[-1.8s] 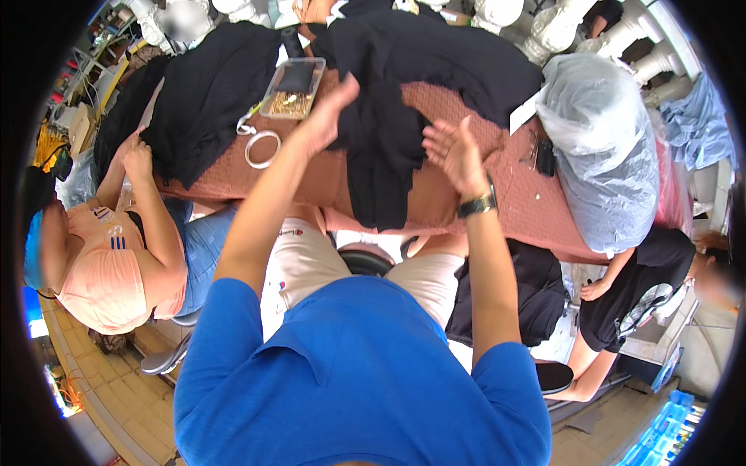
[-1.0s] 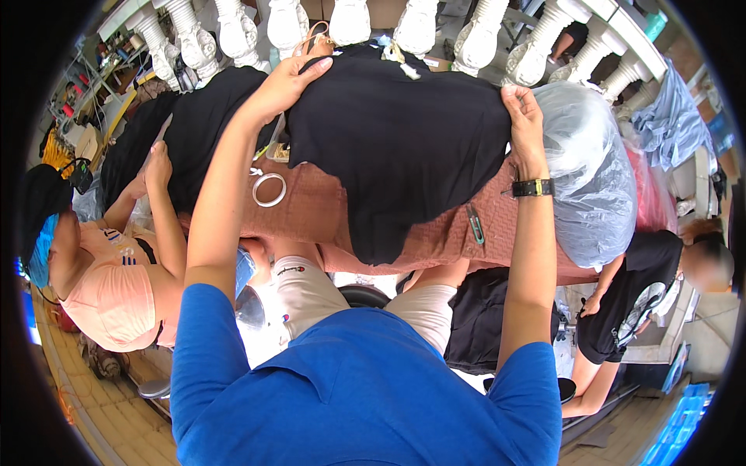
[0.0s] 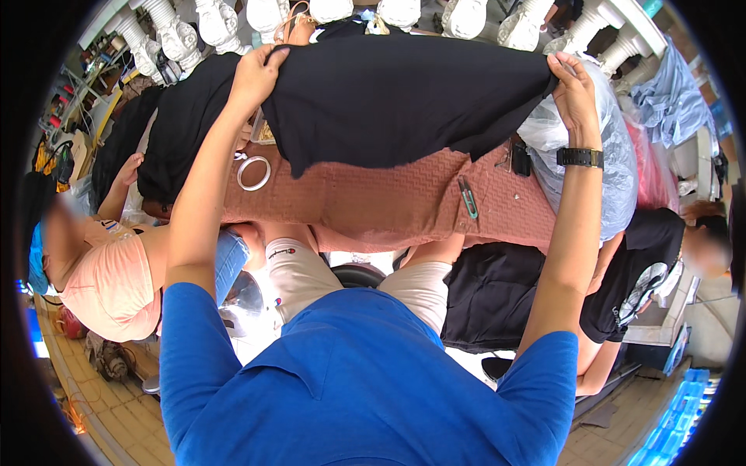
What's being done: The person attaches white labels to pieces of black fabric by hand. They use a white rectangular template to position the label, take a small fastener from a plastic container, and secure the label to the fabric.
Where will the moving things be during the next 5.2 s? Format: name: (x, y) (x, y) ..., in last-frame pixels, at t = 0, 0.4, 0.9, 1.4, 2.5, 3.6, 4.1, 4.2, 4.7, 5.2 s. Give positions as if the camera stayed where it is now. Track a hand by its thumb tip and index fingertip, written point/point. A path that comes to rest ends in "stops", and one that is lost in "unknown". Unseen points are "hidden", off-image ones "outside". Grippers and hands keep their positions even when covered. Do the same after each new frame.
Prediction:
black fabric piece: (402, 99) (399, 86) (403, 97) (382, 150) (363, 172) stops
small white label: hidden hidden hidden (440, 167) (436, 177) (448, 155) (311, 120) (309, 115) (304, 112) (303, 110)
left hand: (287, 51)/(283, 54) (251, 30)/(260, 29) (273, 28)/(287, 25) (273, 172)/(278, 171) (430, 185)/(434, 166) (411, 177)/(412, 167) (326, 182)/(321, 177) (327, 181)/(323, 175) (326, 181)/(322, 175) (410, 170)/(411, 164)
right hand: (549, 59)/(553, 52) (563, 69)/(565, 58) (563, 74)/(562, 62) (511, 196)/(509, 186) (441, 172)/(441, 171) (448, 157)/(453, 157) (313, 122)/(316, 120) (309, 116)/(312, 114) (305, 118)/(321, 103) (454, 186)/(448, 174)

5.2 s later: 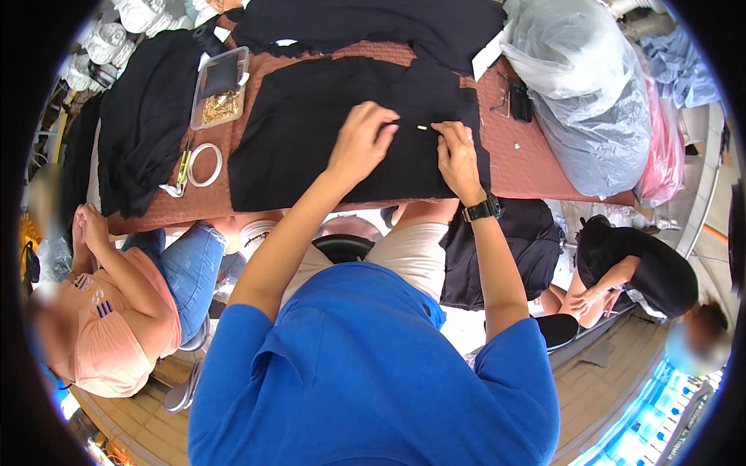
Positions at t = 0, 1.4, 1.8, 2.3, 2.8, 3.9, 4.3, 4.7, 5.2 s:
black fabric piece: (338, 128) (368, 128) (374, 135) (263, 158) (315, 129) (431, 54) (426, 47) (414, 33) (418, 42)
left hand: (388, 127)/(388, 119) (365, 162)/(366, 154) (353, 173)/(354, 163) (280, 158)/(288, 141) (249, 138)/(274, 117) (271, 13)/(274, 0) outside outside outside
right hand: (443, 138)/(434, 125) (459, 117)/(465, 115) (461, 96)/(464, 97) (214, 317)/(201, 305) (451, 49)/(376, 65) (637, 4)/outside (626, 28)/(621, 8) (601, 31)/(600, 14) (604, 30)/(601, 17)

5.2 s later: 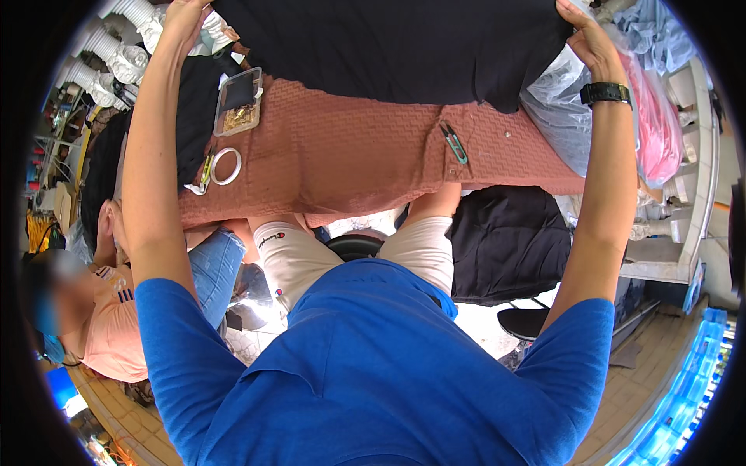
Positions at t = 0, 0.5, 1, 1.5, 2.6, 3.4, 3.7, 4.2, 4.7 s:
black fabric piece: (396, 47) (388, 45) (417, 61) (523, 222) (509, 252) (511, 236) stops
left hand: outside outside outside (438, 164)/(442, 141) (455, 313)/(462, 308) (342, 174)/(342, 168) (334, 174)/(334, 169) stops
right hand: (559, 7)/outside (566, 10)/(565, 7) (629, 91)/(623, 71) (695, 276)/(697, 268) (588, 278)/(596, 275) (453, 175)/(457, 170) (374, 154)/(378, 149) (378, 156)/(384, 151) (378, 156)/(384, 150)

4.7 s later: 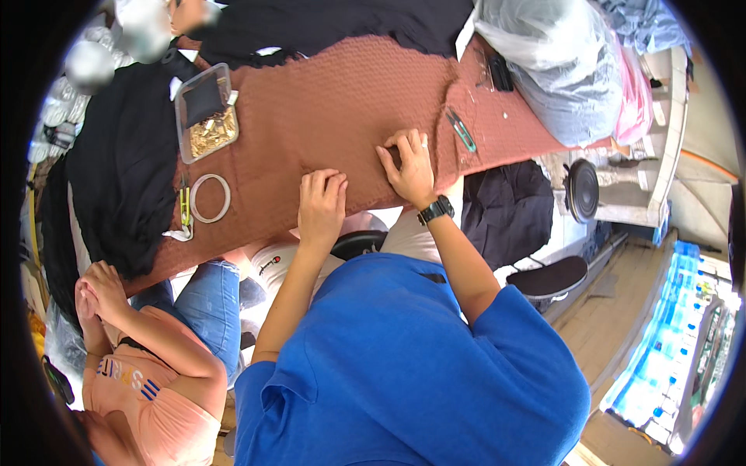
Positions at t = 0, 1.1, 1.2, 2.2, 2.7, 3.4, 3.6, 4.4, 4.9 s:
black fabric piece: (338, 20) outside outside (372, 64) (373, 128) (333, 135) (332, 138) (402, 221) (368, 51)
left hand: (345, 184)/(343, 177) (333, 174)/(332, 169) (333, 174)/(331, 168) (271, 62)/(301, 15) (288, 0)/outside (305, 234)/(285, 232) (315, 235)/(301, 232) (157, 260)/(161, 227) (80, 181)/(110, 142)
right hand: (383, 150)/(391, 144) (321, 26)/(320, 23) (322, 24)/(321, 21) (481, 103)/(428, 19) (455, 37)/(450, 24) (422, 205)/(429, 191) (423, 198)/(427, 194) (580, 163)/(566, 132) (600, 53)/(579, 33)

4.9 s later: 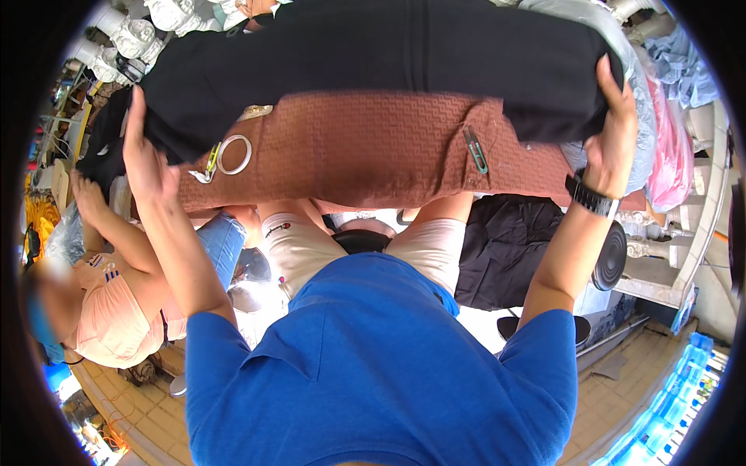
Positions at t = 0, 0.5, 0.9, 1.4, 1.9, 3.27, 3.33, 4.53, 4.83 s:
black fabric piece: (379, 52) (372, 164) (371, 188) (384, 172) (380, 162) (399, 163) (391, 164) (401, 179) (401, 179)
left hand: (134, 98)/(163, 81) (254, 231)/(263, 229) (266, 265)/(262, 263) (333, 74)/(325, 67) (308, 68)/(300, 65) (374, 74)/(373, 61) (352, 76)/(350, 66) (296, 129)/(291, 121) (351, 93)/(338, 69)
right hand: (600, 57)/(584, 42) (488, 213)/(484, 203) (475, 246)/(479, 237) (439, 108)/(444, 102) (440, 69)/(440, 60) (443, 137)/(445, 124) (431, 125)/(434, 113) (476, 140)/(482, 132) (425, 91)/(435, 74)

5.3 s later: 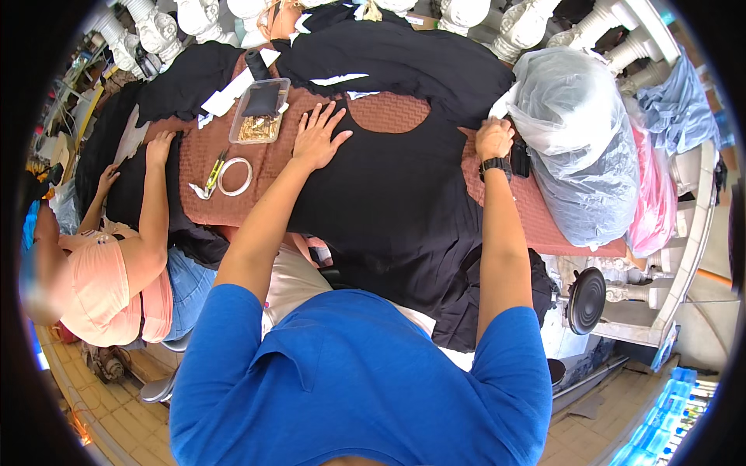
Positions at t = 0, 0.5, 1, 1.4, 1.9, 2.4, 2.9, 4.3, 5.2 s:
white rectangular template: (501, 107) (407, 163) (407, 166) (409, 158) stops
left hand: (345, 134)/(338, 109) (372, 143)/(374, 127) (398, 219)/(404, 190) (403, 204)/(407, 177) (403, 198)/(407, 170) stops
right hand: (479, 122)/(493, 118) (401, 210)/(404, 185) (427, 131)/(427, 118) (422, 131)/(427, 117) stops

